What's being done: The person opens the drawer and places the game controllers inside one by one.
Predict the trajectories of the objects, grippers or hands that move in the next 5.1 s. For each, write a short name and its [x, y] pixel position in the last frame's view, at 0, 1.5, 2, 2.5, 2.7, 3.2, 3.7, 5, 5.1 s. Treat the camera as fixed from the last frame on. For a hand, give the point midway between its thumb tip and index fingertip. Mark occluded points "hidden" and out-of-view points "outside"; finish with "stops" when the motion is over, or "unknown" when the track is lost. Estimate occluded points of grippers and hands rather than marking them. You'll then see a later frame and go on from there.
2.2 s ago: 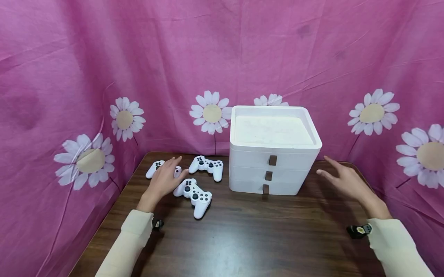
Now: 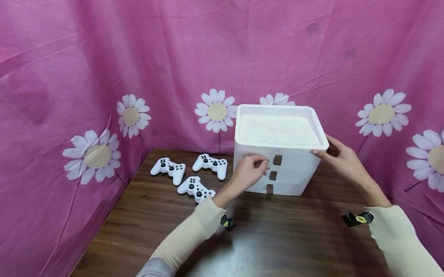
white drawer with brown pull tab: [277, 158] [279, 158] [278, 158] [280, 163] [281, 166] [283, 174] [284, 185] [286, 195] [286, 195]
left hand: [274, 163] [294, 164] [294, 165] [294, 172] [295, 176] [296, 186] [298, 198] [294, 209] [290, 209]

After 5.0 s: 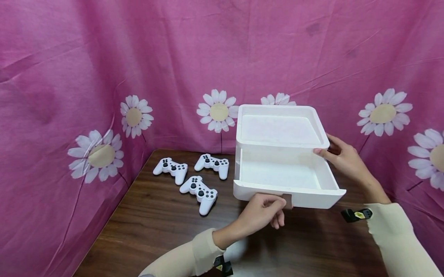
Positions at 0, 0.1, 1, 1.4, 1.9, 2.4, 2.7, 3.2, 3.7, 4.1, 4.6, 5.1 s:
white game controller: [201, 192] [201, 192] [201, 192] [201, 192] [201, 192] [201, 192] [201, 192] [201, 193] [201, 193] [202, 193] [202, 181] [204, 168]
left hand: [295, 207] [291, 207] [234, 182] [221, 171] [213, 177] [204, 187] [205, 192] [205, 192] [208, 194] [208, 195] [207, 183] [210, 171]

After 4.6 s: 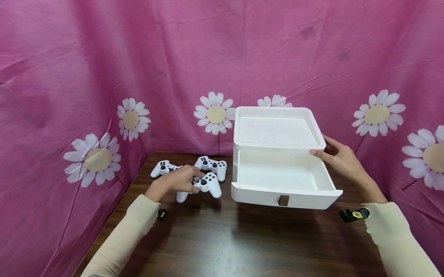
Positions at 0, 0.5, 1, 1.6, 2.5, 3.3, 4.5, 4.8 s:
white game controller: [200, 183] [201, 170] [213, 157] [231, 145] [263, 149] [284, 159] [283, 173] [283, 173]
left hand: [205, 185] [208, 173] [219, 159] [235, 150] [267, 150] [291, 156] [293, 172] [292, 173]

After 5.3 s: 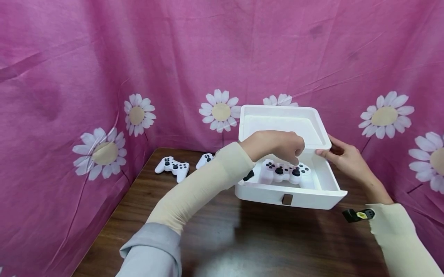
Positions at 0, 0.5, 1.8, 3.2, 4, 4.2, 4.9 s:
white drawer with brown pull tab: [288, 195] [288, 195] [288, 195] [289, 194] [289, 193] [289, 189] [286, 176]
left hand: [301, 162] [302, 171] [284, 208] [303, 205] [305, 206] [305, 202] [300, 187]

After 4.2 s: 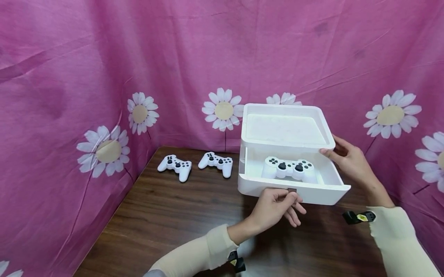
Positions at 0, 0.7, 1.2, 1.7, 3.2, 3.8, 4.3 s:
white drawer with brown pull tab: [292, 189] [289, 176] [287, 168] [285, 163] [283, 157] stops
left hand: [308, 202] [303, 186] [301, 178] [299, 170] [292, 169] [278, 180] [285, 183]

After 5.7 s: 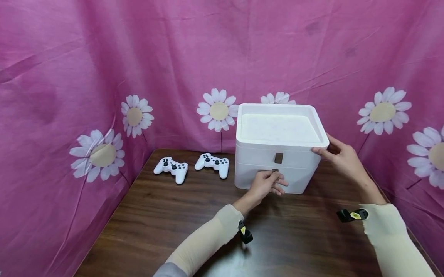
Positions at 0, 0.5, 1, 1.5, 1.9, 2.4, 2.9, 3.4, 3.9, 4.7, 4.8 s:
white drawer with brown pull tab: [275, 173] [275, 175] [276, 179] [278, 186] [279, 192] [280, 201] [281, 205] stops
left hand: [289, 177] [288, 179] [289, 187] [291, 195] [293, 203] [295, 214] [295, 219] [294, 219] [281, 221] [235, 177] [228, 170]

